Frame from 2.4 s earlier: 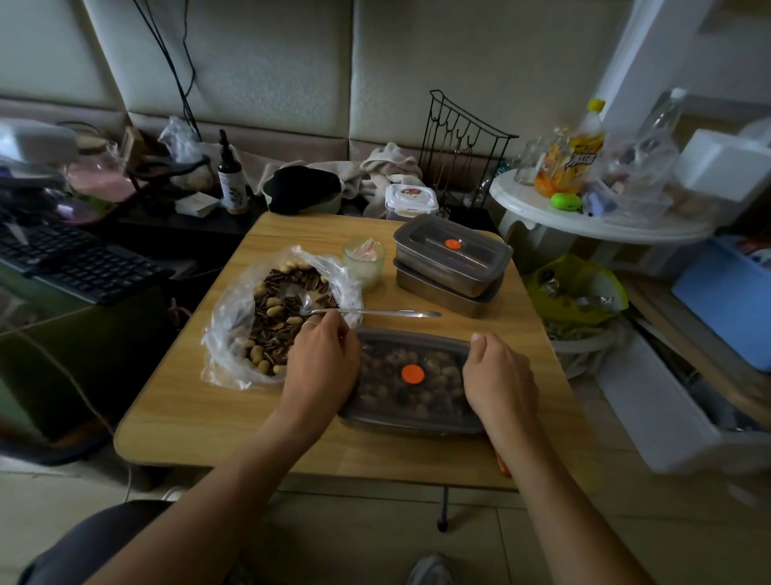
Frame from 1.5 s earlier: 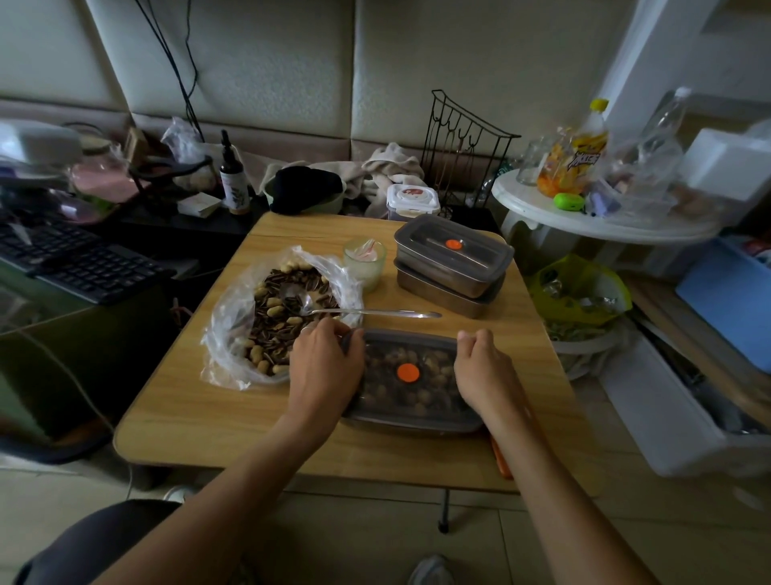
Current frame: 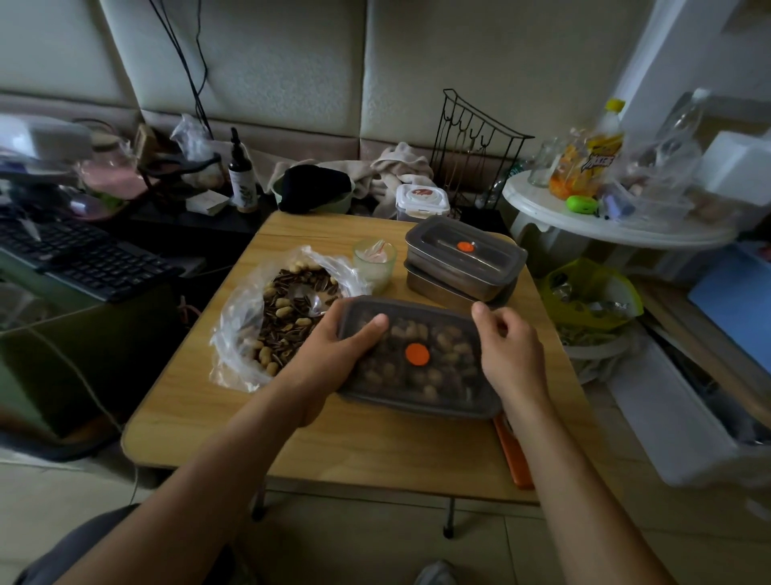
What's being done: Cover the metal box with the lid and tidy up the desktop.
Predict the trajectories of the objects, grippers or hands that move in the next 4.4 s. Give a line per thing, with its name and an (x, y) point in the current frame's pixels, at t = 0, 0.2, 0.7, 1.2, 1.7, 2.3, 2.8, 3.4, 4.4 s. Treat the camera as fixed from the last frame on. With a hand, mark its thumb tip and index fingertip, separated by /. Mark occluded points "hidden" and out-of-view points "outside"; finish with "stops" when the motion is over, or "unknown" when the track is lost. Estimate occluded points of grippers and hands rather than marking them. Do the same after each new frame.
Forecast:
metal box of nuts with grey lid: (417, 358) (397, 335) (362, 321) (315, 234) (308, 210) (308, 232) stops
left hand: (385, 318)/(379, 302) (362, 305)/(359, 289) (326, 287)/(322, 275) (248, 226)/(265, 226) (259, 201)/(275, 200) (281, 247)/(273, 220) (291, 263)/(288, 232) (276, 265)/(282, 241) (300, 333)/(314, 314)
right hand: (480, 301)/(477, 325) (452, 296)/(452, 300) (407, 290)/(405, 290) (367, 214)/(374, 221) (342, 200)/(366, 207) (343, 235)/(365, 235) (332, 238)/(345, 222) (372, 220)/(376, 223) (376, 271)/(366, 247)

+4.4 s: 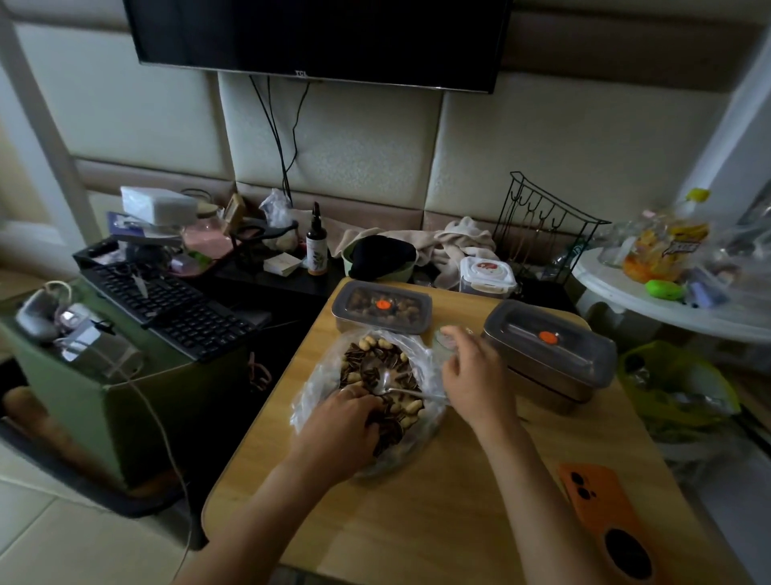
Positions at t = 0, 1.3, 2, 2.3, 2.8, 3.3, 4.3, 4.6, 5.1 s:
small clear zip bag: hidden (448, 330) (383, 370) (388, 377) (378, 387) (379, 390) (382, 382) (382, 380) (376, 394)
left hand: (376, 414)/(389, 393) (384, 379)/(396, 377) (359, 365)/(369, 369) (362, 367)/(370, 379) (372, 372)/(377, 378) (379, 360)/(380, 379) (403, 403)/(386, 355) (407, 390)/(380, 378) (411, 405)/(398, 386)
right hand: (453, 354)/(444, 328) (461, 337)/(458, 330) (408, 360)/(400, 356) (419, 361)/(422, 353) (385, 371)/(378, 369) (373, 377)/(376, 364) (386, 372)/(371, 382) (389, 357)/(384, 370) (381, 384)/(376, 394)

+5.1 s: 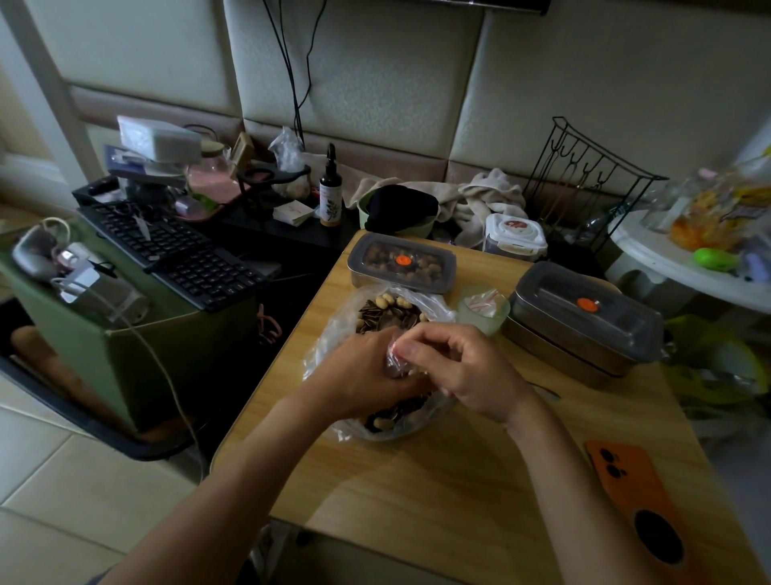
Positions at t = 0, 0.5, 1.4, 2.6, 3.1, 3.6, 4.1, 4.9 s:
long metal spoon: (542, 391) (542, 391) (542, 391) (450, 321) (438, 330) (488, 333) (532, 331) (501, 302)
small clear zip bag: (398, 357) (391, 352) (379, 358) (351, 336) (353, 337) (376, 346) (399, 344) (399, 316)
left hand: (438, 372)/(421, 349) (423, 379)/(414, 351) (399, 372)/(389, 363) (353, 325)/(341, 324) (355, 336)/(347, 341) (376, 328)/(366, 339) (424, 368)/(396, 352) (428, 331)/(411, 309)
right hand: (405, 346)/(398, 357) (400, 362)/(389, 345) (467, 388)/(456, 396) (478, 302)/(466, 305) (471, 304)/(454, 319) (538, 305)/(519, 312) (565, 296)/(536, 302) (514, 309)/(488, 295)

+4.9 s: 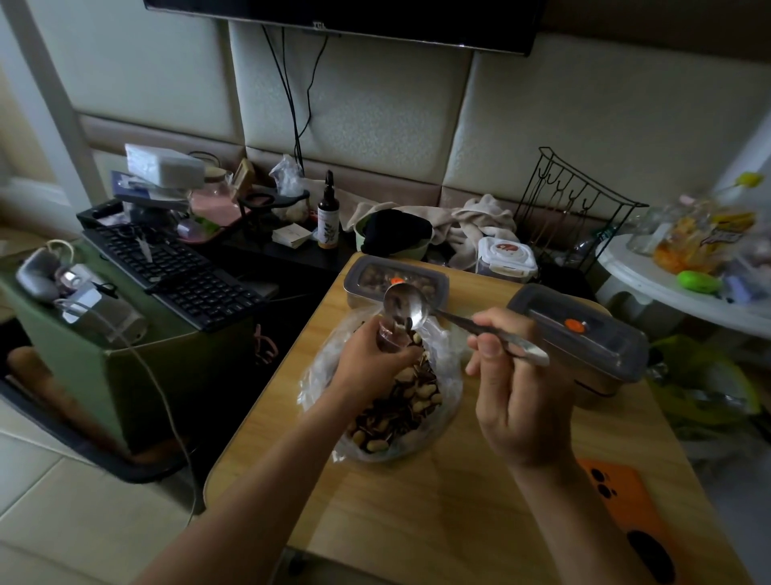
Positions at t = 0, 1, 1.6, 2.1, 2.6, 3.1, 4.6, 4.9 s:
long metal spoon: (464, 323) (490, 359) (494, 381) (478, 375) (505, 346) (470, 349) (458, 344) (457, 341)
small clear zip bag: (393, 337) (366, 347) (376, 364) (382, 363) (387, 360) (391, 352) (370, 361) (369, 363)
left hand: (421, 351)/(404, 329) (382, 354)/(375, 346) (387, 377)/(371, 362) (392, 379)/(377, 355) (400, 370)/(386, 356) (412, 358)/(397, 346) (378, 370)/(370, 359) (376, 371)/(369, 364)
right hand: (497, 330)/(475, 316) (557, 322)/(533, 335) (542, 346)/(534, 355) (499, 361)/(491, 366) (553, 331)/(533, 336) (496, 362)/(482, 350) (511, 329)/(500, 333) (492, 322)/(485, 327)

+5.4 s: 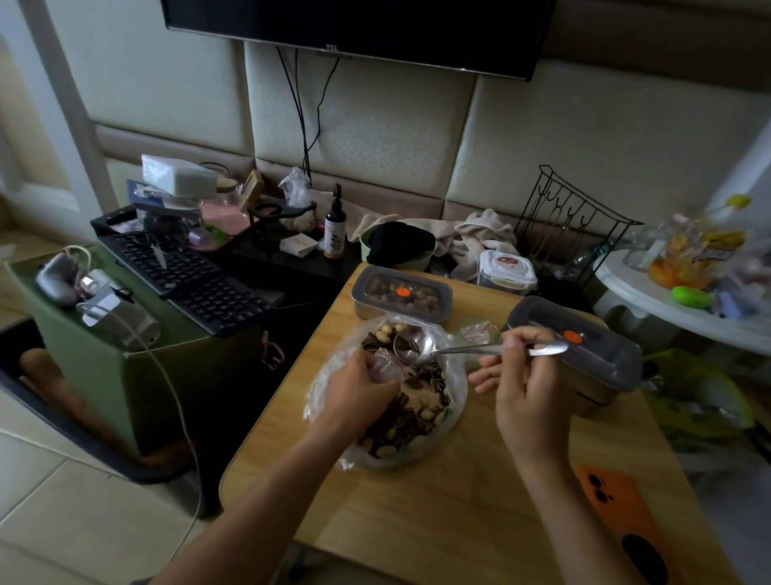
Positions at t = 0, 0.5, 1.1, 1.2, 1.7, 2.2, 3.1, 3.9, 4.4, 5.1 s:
long metal spoon: (475, 350) (468, 355) (500, 356) (487, 358) (423, 359) (458, 349) (471, 345) (486, 338) (468, 376) (464, 352)
small clear zip bag: (385, 367) (394, 360) (396, 368) (392, 367) (377, 368) (375, 370) (399, 354) (395, 357) (359, 355) (369, 361)
left hand: (391, 379)/(383, 368) (414, 364)/(394, 355) (408, 370)/(394, 364) (400, 371)/(388, 365) (388, 370)/(379, 365) (386, 372)/(379, 368) (418, 356)/(402, 350) (416, 352)/(401, 349) (373, 342)/(368, 350) (382, 357)/(370, 353)
right hand: (512, 336)/(498, 338) (498, 363)/(479, 356) (550, 332)/(527, 344) (550, 334)/(525, 348) (478, 351)/(455, 358) (484, 336)/(473, 343) (510, 344)/(486, 341) (533, 329)/(509, 330) (530, 346)/(505, 361) (513, 332)/(501, 339)

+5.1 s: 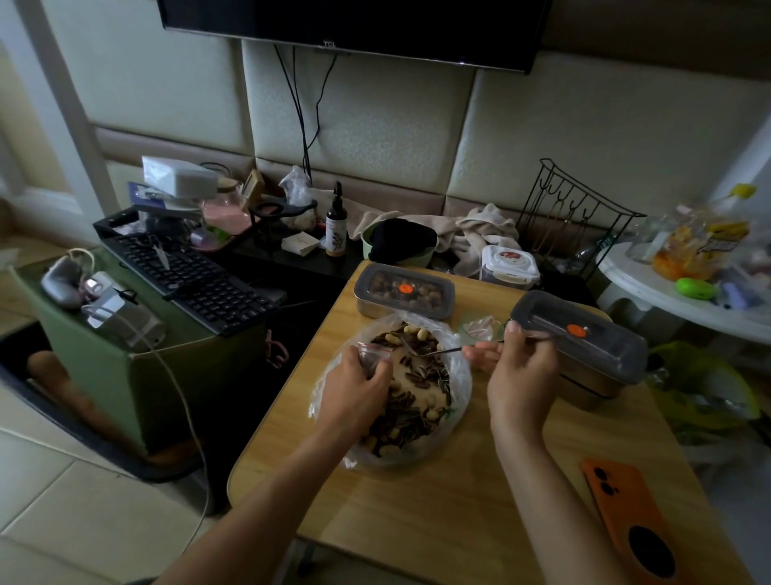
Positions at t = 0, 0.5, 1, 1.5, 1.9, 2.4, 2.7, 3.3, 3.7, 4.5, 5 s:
long metal spoon: (467, 347) (465, 356) (460, 348) (474, 354) (499, 344) (498, 345) (497, 349) (480, 381) (460, 391) (540, 413) (540, 413)
small clear zip bag: (372, 358) (376, 361) (381, 364) (390, 363) (400, 360) (409, 357) (410, 357) (401, 356) (401, 362) (400, 368) (417, 370)
left hand: (385, 354)/(374, 351) (389, 356)/(375, 355) (392, 359)/(378, 356) (403, 365)/(383, 355) (415, 358)/(394, 359) (429, 356)/(405, 350) (429, 356)/(410, 351) (413, 359)/(400, 357) (410, 360)/(407, 362) (420, 389)/(400, 343) (426, 381)/(415, 351)
right hand: (516, 327)/(504, 334) (517, 344)/(503, 347) (466, 336)/(467, 341) (531, 335)/(510, 344) (545, 325)/(522, 333) (530, 346)/(506, 342) (530, 345)/(506, 340) (511, 368)/(490, 380) (466, 373)/(451, 410) (419, 369)/(416, 368) (437, 364)/(433, 364)

